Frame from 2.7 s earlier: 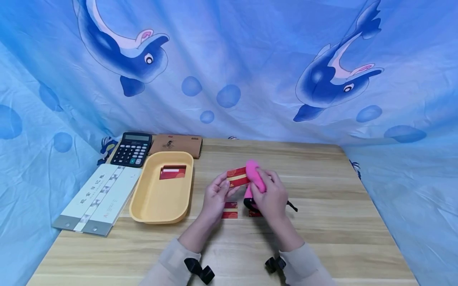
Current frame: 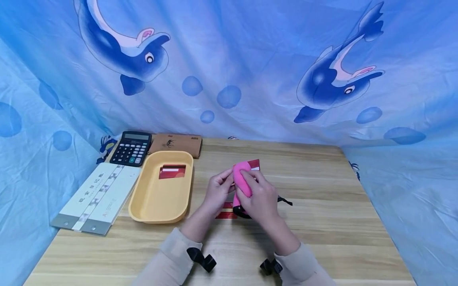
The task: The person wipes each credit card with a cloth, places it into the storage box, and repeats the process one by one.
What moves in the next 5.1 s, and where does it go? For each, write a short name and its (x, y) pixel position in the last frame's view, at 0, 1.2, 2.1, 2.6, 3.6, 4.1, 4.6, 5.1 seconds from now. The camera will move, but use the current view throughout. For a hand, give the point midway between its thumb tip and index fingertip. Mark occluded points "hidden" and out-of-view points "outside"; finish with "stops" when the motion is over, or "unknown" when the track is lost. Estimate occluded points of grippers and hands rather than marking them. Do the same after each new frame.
pink cloth with black trim: (241, 185) (264, 182) (277, 183) (279, 185) (277, 187) (276, 187) (280, 188) (286, 191)
red credit card with gold stripe: (251, 166) (240, 173) (209, 157) (181, 157) (173, 171) stops
left hand: (232, 172) (223, 174) (191, 158) (163, 158) (160, 170) (156, 167) (161, 156) (213, 178)
right hand: (235, 180) (260, 172) (273, 173) (277, 175) (274, 178) (273, 179) (277, 180) (282, 183)

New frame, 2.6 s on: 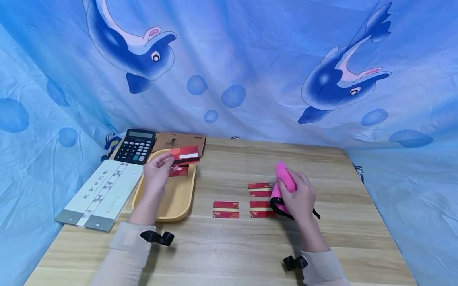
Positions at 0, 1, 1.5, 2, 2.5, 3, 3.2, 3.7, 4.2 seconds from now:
pink cloth with black trim: (283, 185) (281, 187) (280, 187) (283, 188) (289, 191) (294, 198) (294, 198) (296, 201) (299, 202)
red credit card with gold stripe: (185, 155) (177, 169) stops
left hand: (167, 156) (164, 168) (160, 165) (165, 154) (216, 176) (237, 188) (242, 187) (250, 187) (251, 188)
right hand: (280, 175) (277, 177) (276, 178) (280, 180) (286, 183) (292, 189) (293, 190) (295, 193) (298, 194)

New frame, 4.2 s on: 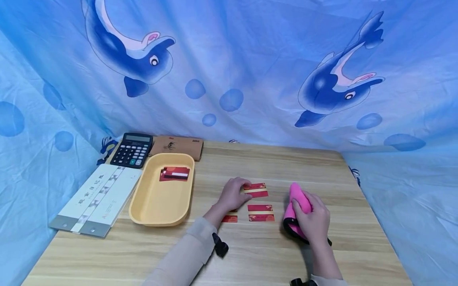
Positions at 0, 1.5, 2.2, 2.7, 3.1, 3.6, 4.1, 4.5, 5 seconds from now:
pink cloth with black trim: (297, 205) (289, 203) (259, 184) (267, 183) (249, 189) (251, 190) (271, 187) stops
red credit card with gold stripe: (255, 191) (247, 181) (254, 172) (250, 175) (260, 173) (260, 173) (246, 178) (230, 173) (218, 170)
left hand: (249, 191) (238, 184) (248, 176) (239, 174) (243, 176) (241, 178) (230, 172) (230, 178) (218, 169)
right hand: (296, 197) (287, 195) (255, 178) (262, 177) (245, 185) (247, 185) (267, 179) (270, 180) (271, 181)

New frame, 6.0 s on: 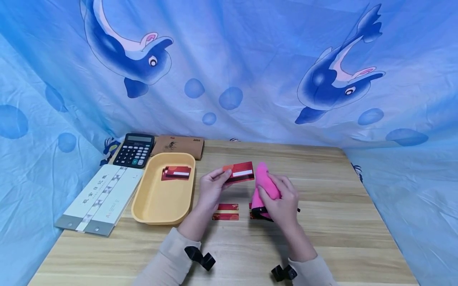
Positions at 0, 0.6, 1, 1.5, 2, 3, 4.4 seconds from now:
pink cloth with black trim: (264, 187) (250, 180) (243, 182) (247, 183) (259, 181) (276, 186) (275, 189)
red credit card with gold stripe: (239, 172) (243, 173) (255, 167) (254, 167) (242, 175) (208, 159) (178, 171)
left hand: (226, 169) (235, 170) (235, 170) (236, 171) (229, 172) (193, 159) (160, 169)
right hand: (260, 181) (245, 174) (240, 177) (242, 177) (255, 174) (273, 177) (272, 180)

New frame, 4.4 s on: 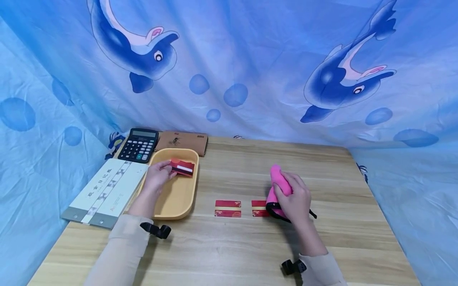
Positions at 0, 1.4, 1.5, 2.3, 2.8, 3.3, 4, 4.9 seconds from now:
pink cloth with black trim: (278, 188) (280, 187) (281, 186) (284, 191) (285, 195) (284, 196) (284, 196) (284, 187)
red credit card with gold stripe: (228, 209) (228, 209) (228, 209) (228, 209) (229, 211) (230, 213) (227, 211) (228, 167)
left hand: (164, 165) (179, 155) (188, 159) (220, 212) (219, 213) (223, 213) (218, 206) (213, 170)
right hand: (275, 179) (277, 180) (278, 179) (281, 183) (282, 187) (281, 187) (281, 189) (281, 180)

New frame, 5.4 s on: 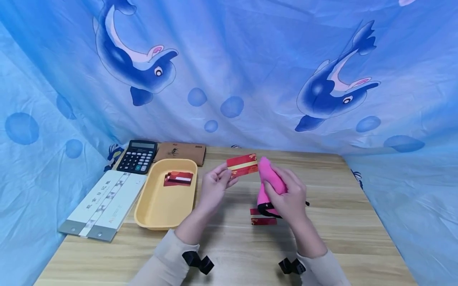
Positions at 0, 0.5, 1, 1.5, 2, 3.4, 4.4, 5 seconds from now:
pink cloth with black trim: (269, 182) (247, 183) (258, 177) (256, 182) (267, 184) (271, 186) (275, 188) (270, 190)
red credit card with gold stripe: (243, 165) (253, 164) (243, 172) (240, 176) (230, 176) (229, 229) (227, 222) (237, 193)
left hand: (227, 167) (239, 172) (234, 174) (229, 175) (221, 178) (235, 215) (222, 225) (224, 194)
right hand: (265, 175) (241, 177) (251, 171) (252, 174) (264, 175) (267, 177) (272, 180) (266, 182)

